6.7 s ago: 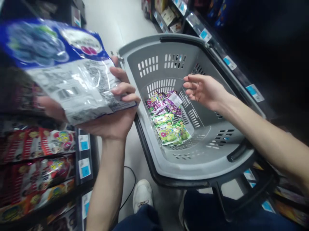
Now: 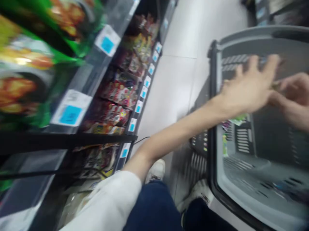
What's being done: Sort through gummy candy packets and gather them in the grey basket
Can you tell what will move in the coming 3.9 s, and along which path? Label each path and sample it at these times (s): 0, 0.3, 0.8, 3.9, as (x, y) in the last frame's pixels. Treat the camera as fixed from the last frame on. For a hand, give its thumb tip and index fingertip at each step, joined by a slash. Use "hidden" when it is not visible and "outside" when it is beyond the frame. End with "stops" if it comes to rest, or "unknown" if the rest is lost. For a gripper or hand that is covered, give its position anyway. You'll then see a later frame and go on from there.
green apple gummy packet: (275, 85) (285, 84) (293, 76) hidden
left hand: (273, 90)/(277, 61) (269, 110)/(288, 51) (272, 110)/(295, 41) outside/(290, 58)
right hand: (272, 92)/(291, 90) outside outside (284, 114)/(279, 103)

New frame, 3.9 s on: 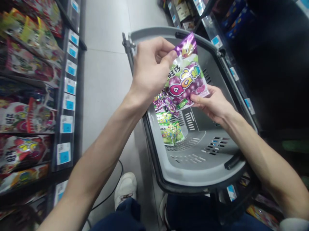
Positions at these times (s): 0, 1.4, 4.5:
purple grape gummy packet: (185, 74) (188, 80) (128, 134)
left hand: (188, 43)/(178, 53) (179, 65)/(181, 67) (127, 151)/(152, 124)
right hand: (190, 98)/(189, 89) (199, 93)/(201, 97) unknown

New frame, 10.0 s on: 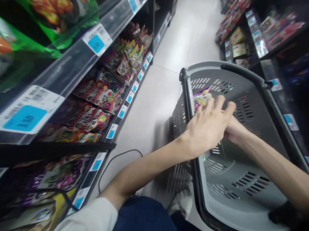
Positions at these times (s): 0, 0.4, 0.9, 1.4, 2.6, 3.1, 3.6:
purple grape gummy packet: (204, 101) (233, 102) (225, 109) (223, 109) (225, 109) (242, 99) (232, 107)
left hand: (221, 118)/(231, 105) (230, 105)/(243, 71) (219, 92)/(227, 88) (216, 92)/(223, 87) (229, 99)/(226, 89) (271, 128)/(245, 84) (226, 88)/(216, 109)
right hand: (215, 109)/(208, 111) (224, 126)/(223, 114) (217, 136)/(214, 122) (217, 137)/(213, 124) (214, 137)/(211, 124) (224, 128)/(228, 125) (209, 138)/(206, 135)

